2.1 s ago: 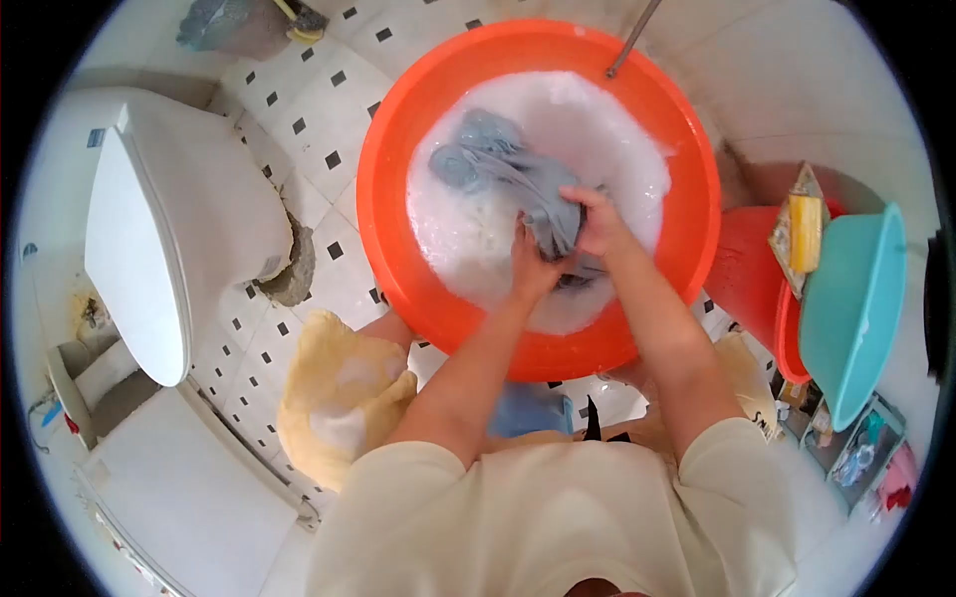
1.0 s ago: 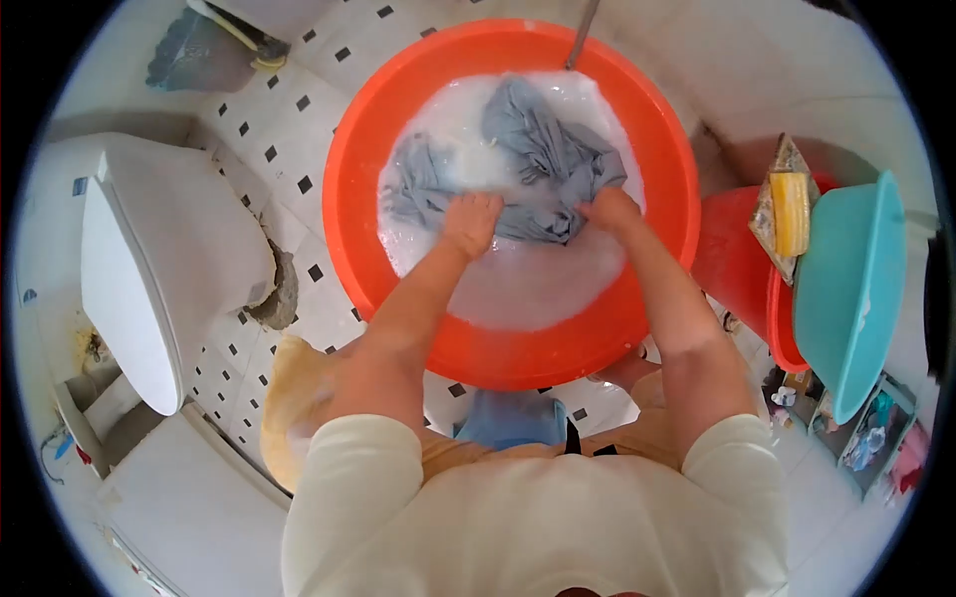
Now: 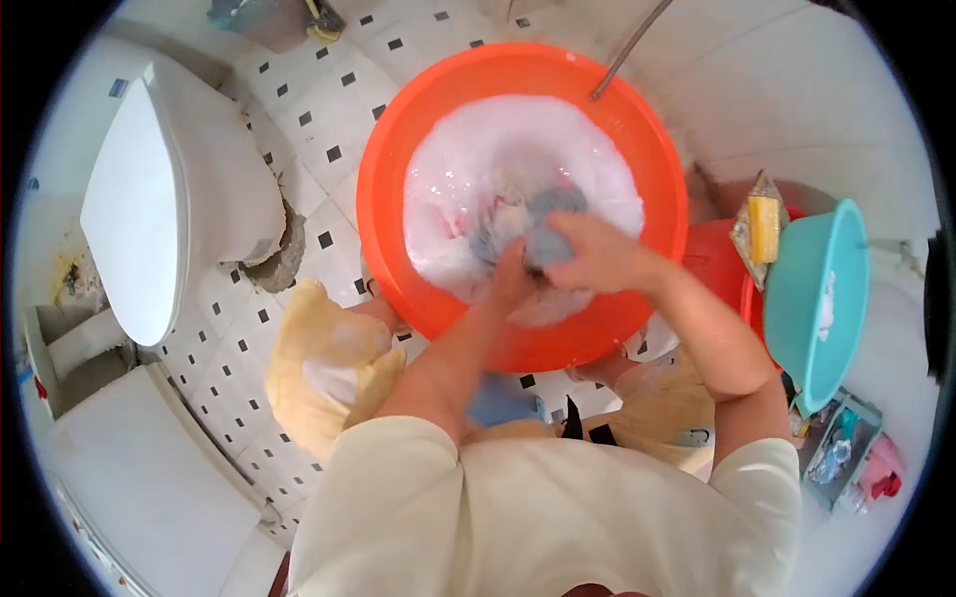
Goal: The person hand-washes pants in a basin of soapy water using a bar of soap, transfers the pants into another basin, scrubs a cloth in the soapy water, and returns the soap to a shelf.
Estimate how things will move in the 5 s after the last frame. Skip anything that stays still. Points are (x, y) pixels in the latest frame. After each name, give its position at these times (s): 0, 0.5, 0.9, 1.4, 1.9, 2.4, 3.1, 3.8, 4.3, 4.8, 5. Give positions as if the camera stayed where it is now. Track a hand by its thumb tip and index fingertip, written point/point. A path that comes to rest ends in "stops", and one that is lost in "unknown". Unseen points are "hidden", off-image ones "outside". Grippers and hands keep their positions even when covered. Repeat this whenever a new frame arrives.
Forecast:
gray-blue pants: (535, 224) (631, 116) (542, 175) (563, 170) (579, 212) (548, 256) (536, 235) (509, 236) (503, 182) (552, 206) (585, 261)
left hand: (552, 286)/(543, 247) (515, 163)/(510, 143) (473, 187)/(460, 157) (541, 203)/(544, 177) (551, 163)/(580, 165) (517, 199)/(538, 196) (525, 200)/(550, 207) (557, 201)/(564, 199) (558, 195)/(558, 192) (583, 213)/(584, 215) (588, 214)/(587, 227)
right hand: (557, 272)/(546, 237) (772, 145)/(754, 82) (605, 177)/(614, 158) (624, 164)/(622, 161) (622, 282)/(613, 262) (614, 315)/(650, 264) (585, 267)/(547, 273) (613, 221)/(601, 194) (562, 272)/(561, 257) (572, 297)/(565, 289) (615, 262)/(580, 272)

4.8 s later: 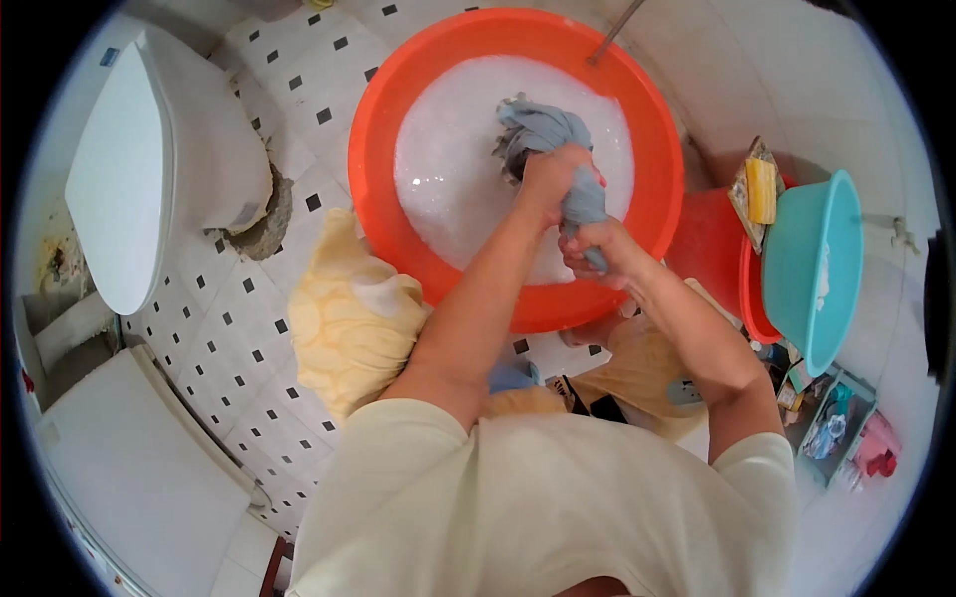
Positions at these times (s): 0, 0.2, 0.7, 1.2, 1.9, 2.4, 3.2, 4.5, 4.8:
gray-blue pants: (556, 149) (593, 201) (584, 272) (569, 195) (572, 242) (607, 214) (578, 284) (594, 256) (603, 305)
left hand: (588, 156)/(588, 159) (595, 152)/(595, 164) (600, 259)/(621, 275) (602, 292)/(572, 255) (576, 184)/(619, 234) (600, 230)/(618, 277) (603, 246)/(614, 266) (622, 241)/(636, 242) (629, 247)/(651, 257)
right hand: (576, 242)/(568, 235) (623, 203)/(586, 214) (630, 138)/(594, 133) (578, 203)/(586, 201) (638, 216)/(596, 239) (632, 172)/(604, 155) (574, 193)/(566, 166) (668, 214)/(614, 178) (712, 238)/(627, 177)

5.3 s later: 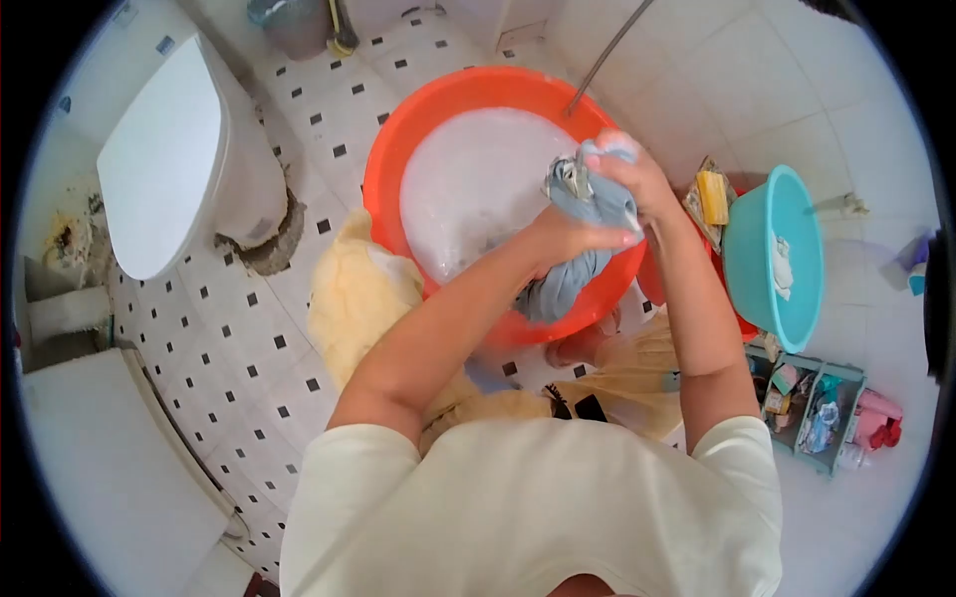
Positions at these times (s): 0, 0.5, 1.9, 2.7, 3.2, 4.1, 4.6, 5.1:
gray-blue pants: (586, 209) (566, 217) (562, 204) (508, 195) (481, 181) (847, 233) (788, 265) (788, 265)
left hand: (631, 241)/(627, 210) (596, 240)/(589, 224) (584, 186)/(588, 190) (525, 167)/(525, 169) (497, 148)/(504, 148) (681, 181)/(680, 178) (569, 145)/(556, 120) (349, 144)/(342, 136)
right hand: (592, 156)/(593, 154) (556, 170)/(563, 167) (596, 146)/(566, 156) (554, 220)/(556, 220) (560, 228)/(558, 206) (842, 268)/(867, 267) (688, 252)/(688, 221) (647, 257)/(642, 224)

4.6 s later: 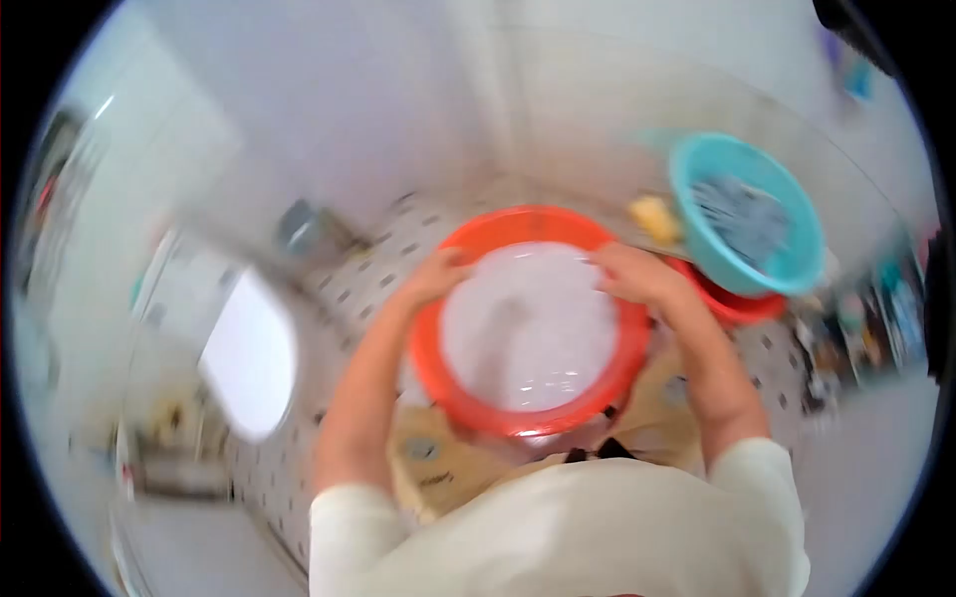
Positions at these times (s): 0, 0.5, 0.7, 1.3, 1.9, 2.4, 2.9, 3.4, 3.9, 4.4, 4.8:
left hand: (470, 273)/(465, 259) (357, 328)/(355, 324) (329, 340)/(335, 339) (383, 316)/(386, 319) (278, 400)/(293, 400) (252, 420)/(263, 423) (217, 469)/(227, 471) (232, 594)/(238, 594) outside outside outside
right hand: (601, 286)/(591, 263) (572, 311)/(561, 289) (554, 306)/(544, 289) (536, 267)/(535, 267) (523, 256)/(523, 260) (362, 219)/(375, 225) (335, 233)/(346, 240) (324, 282)/(338, 286) (202, 410)/(208, 411) (126, 478)/(131, 479) (141, 471)/(135, 466)

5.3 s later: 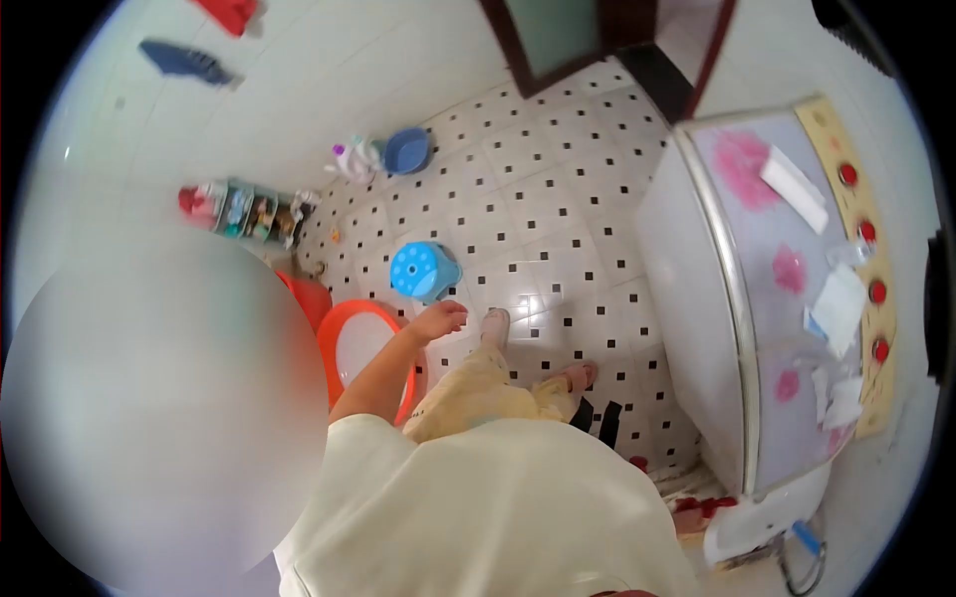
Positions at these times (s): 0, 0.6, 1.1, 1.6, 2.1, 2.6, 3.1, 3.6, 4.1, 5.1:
red striped cloth: (702, 507) (428, 251) (338, 279) (331, 335) (333, 377) (333, 377) (370, 375) (369, 353) (357, 348) (359, 351)
left hand: (468, 315)/(468, 312) (382, 249)/(395, 246) (295, 313)/(298, 308) (278, 359)/(278, 359) (311, 406)/(316, 407) (335, 375)/(338, 374) (375, 360)/(377, 363) (375, 346)/(378, 347) (377, 361)/(379, 361) (368, 345)/(367, 341)
right hand: (708, 482)/(708, 485) (400, 263)/(398, 252) (290, 239)/(291, 240) (270, 344)/(280, 345) (294, 358)/(297, 357) (314, 345)/(317, 344) (370, 372)/(370, 371) (368, 350)/(371, 350) (355, 339)/(354, 339) (345, 350)/(349, 352)

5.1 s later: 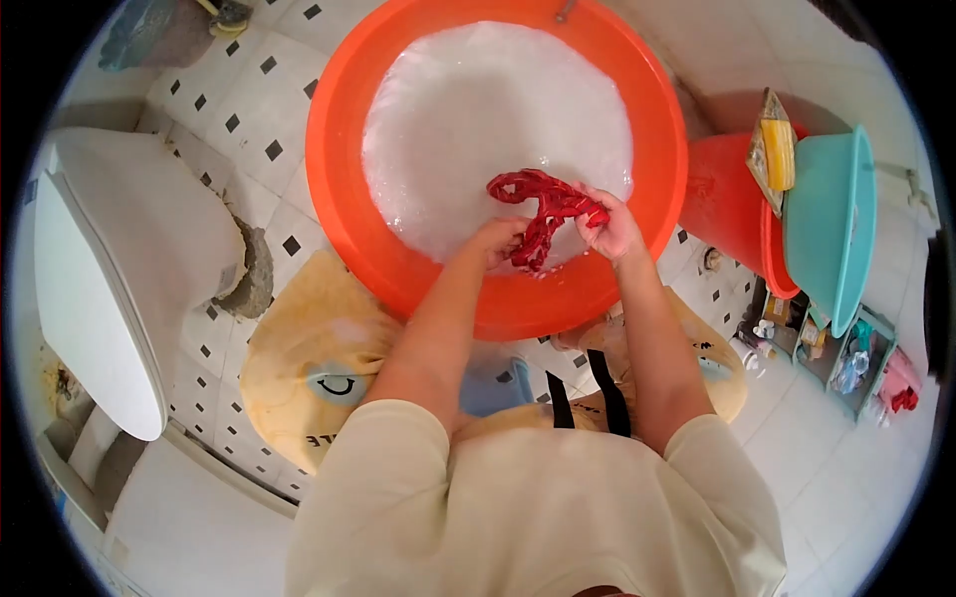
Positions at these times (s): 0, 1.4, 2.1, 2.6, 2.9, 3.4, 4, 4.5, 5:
red striped cloth: (545, 206) (569, 207) (547, 195) (490, 189) (511, 176) (551, 198) (533, 173) (535, 168) (528, 176)
left hand: (530, 226)/(539, 230) (452, 167)/(448, 171) (487, 215)/(494, 223) (496, 210)/(500, 200) (444, 167)/(452, 160) (549, 194)/(541, 197) (521, 151)/(520, 147) (498, 127)/(487, 128) (460, 140)/(453, 137)
right hand: (590, 190)/(574, 185) (518, 249)/(516, 244) (557, 215)/(578, 201) (489, 183)/(499, 195) (580, 173)/(575, 176) (566, 196)/(562, 194) (571, 195)/(569, 195) (578, 182)/(576, 179) (578, 181)/(571, 179)

